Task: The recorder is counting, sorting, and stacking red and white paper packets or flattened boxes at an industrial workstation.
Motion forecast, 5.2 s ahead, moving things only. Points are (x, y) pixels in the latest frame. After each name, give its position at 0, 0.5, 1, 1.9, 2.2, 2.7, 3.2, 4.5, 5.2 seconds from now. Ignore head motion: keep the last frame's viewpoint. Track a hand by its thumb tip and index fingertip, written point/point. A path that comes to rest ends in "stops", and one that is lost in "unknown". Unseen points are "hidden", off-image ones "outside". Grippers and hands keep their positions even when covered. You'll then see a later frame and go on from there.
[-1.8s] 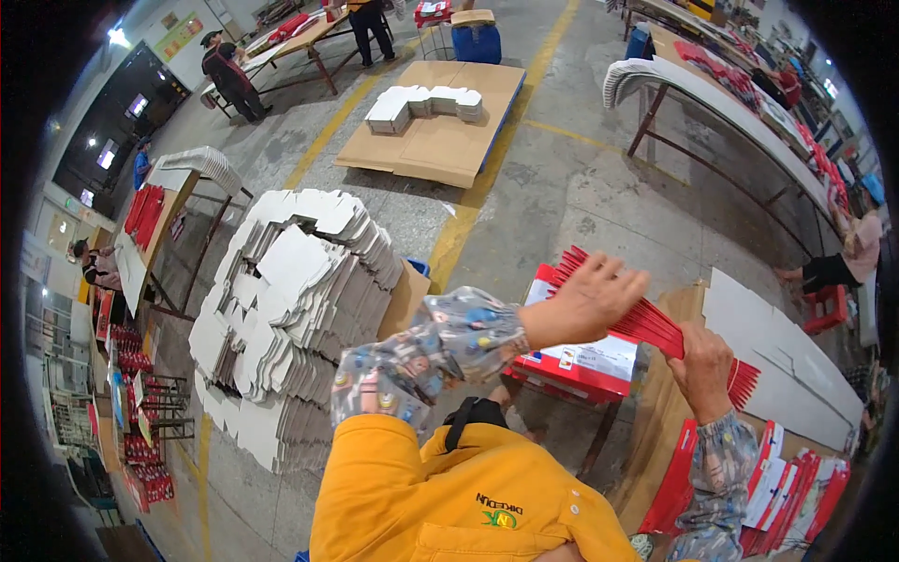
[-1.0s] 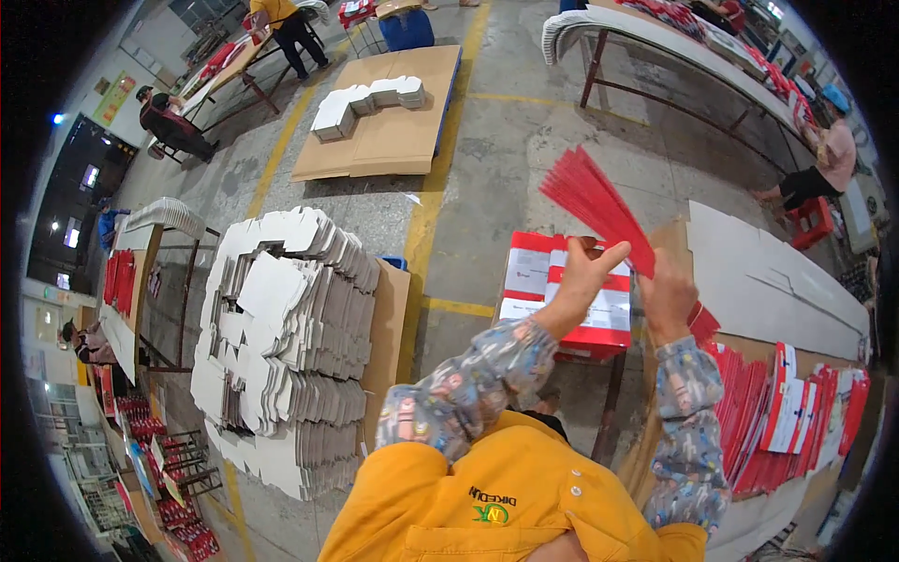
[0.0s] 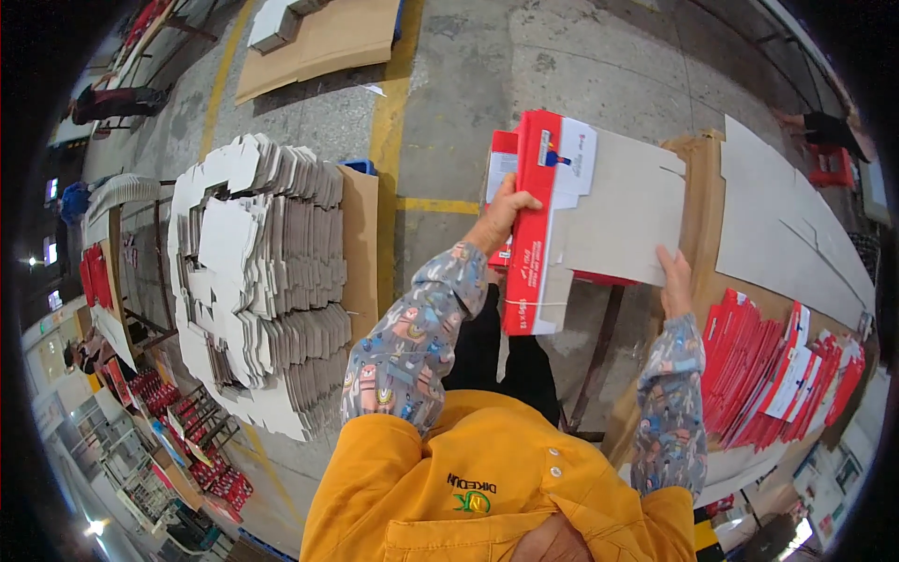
banded bundle of flattened red and white boxes: (590, 211) (566, 194) (563, 196) (573, 182) (628, 205) stops
loose stack of flattened red and white boxes: (796, 368) (796, 368) (796, 368) (796, 368) (788, 383) (804, 370) (730, 225) (749, 365) (745, 355)
left hand: (539, 203)/(538, 178) (516, 190)/(514, 171) (512, 193)/(497, 178) (515, 164)/(501, 131) (662, 256)/(673, 231) (783, 347)/(780, 330) (735, 213)/(724, 193) (744, 345)/(749, 325) (746, 328)/(740, 311)
right hand: (663, 247)/(660, 239) (627, 223)/(625, 222) (611, 233)/(632, 228) (731, 408)/(739, 409) (751, 401)/(749, 406) (765, 405)/(766, 394) (711, 394)/(742, 398) (761, 422)/(770, 422) (711, 371)/(733, 363)

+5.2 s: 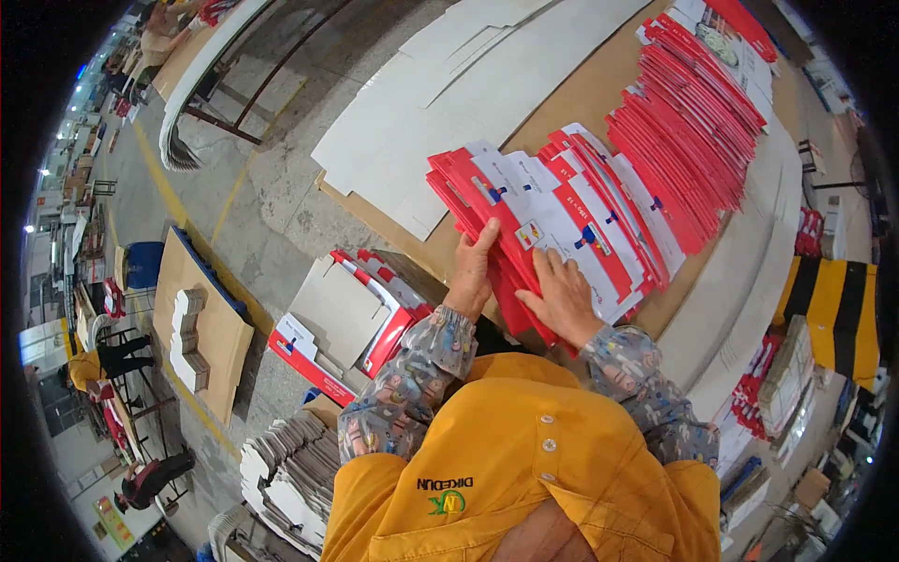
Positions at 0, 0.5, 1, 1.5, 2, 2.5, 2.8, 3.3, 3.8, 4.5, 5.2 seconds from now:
loose stack of flattened red and white boxes: (527, 239) (521, 238) (518, 229) (532, 247) (534, 235) (447, 232) (456, 288) (466, 299) (495, 295) (524, 257) (520, 230)
left hand: (497, 223)/(491, 213) (501, 229)/(495, 216) (504, 219)/(504, 210) (500, 223)/(489, 213) (492, 223)/(483, 213) (416, 258)/(401, 211) (436, 305)/(426, 255) (445, 327)/(416, 284) (441, 286)/(433, 264) (441, 220)/(445, 213) (461, 194)/(470, 199)
right hand: (524, 292)/(540, 251) (552, 262)/(563, 223) (544, 287)/(572, 217) (596, 237)/(594, 184) (496, 287)/(497, 249) (488, 217)/(521, 131) (477, 290)/(492, 242) (462, 295)/(485, 253) (493, 274)/(514, 235) (673, 216)/(679, 216) (504, 273)/(499, 234)

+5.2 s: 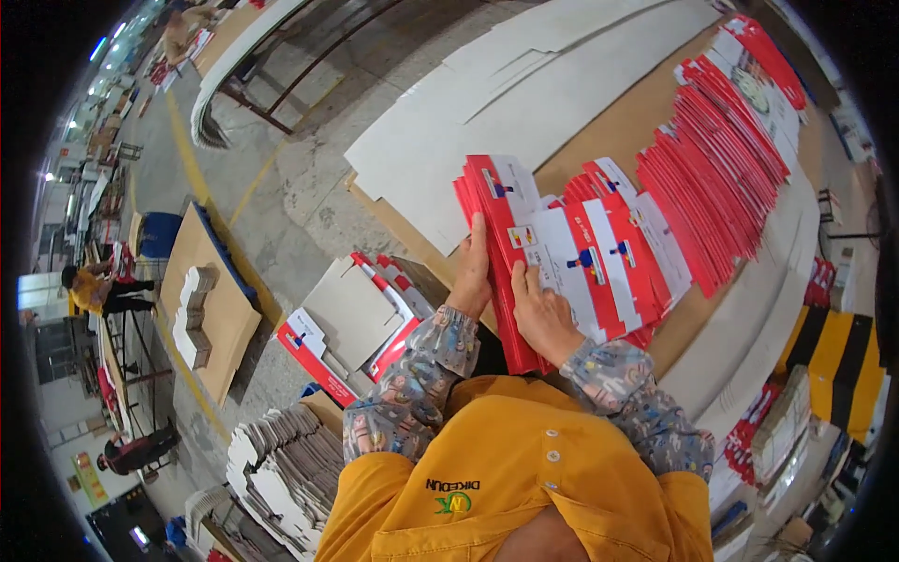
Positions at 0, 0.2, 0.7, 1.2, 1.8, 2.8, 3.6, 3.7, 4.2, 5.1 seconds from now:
loose stack of flattened red and white boxes: (548, 264) (555, 266) (531, 275) (480, 329) (455, 313) (522, 290) (513, 292) (514, 298) (515, 297) (493, 308)
left hand: (493, 220)/(501, 225) (515, 246)/(508, 237) (502, 329)/(478, 245) (458, 381)/(446, 314) (403, 403)/(425, 369) (480, 325)/(487, 234) (480, 325)/(491, 248) (485, 322)/(492, 250) (474, 336)/(488, 241) (485, 319)/(490, 255)
right hand: (524, 302)/(525, 264) (509, 315)/(509, 276) (512, 311)/(547, 252) (476, 368)/(505, 343) (497, 370)/(511, 332) (515, 333)/(545, 306) (512, 352)/(524, 341) (520, 341)/(559, 319) (497, 325)/(553, 268) (472, 375)/(553, 287)

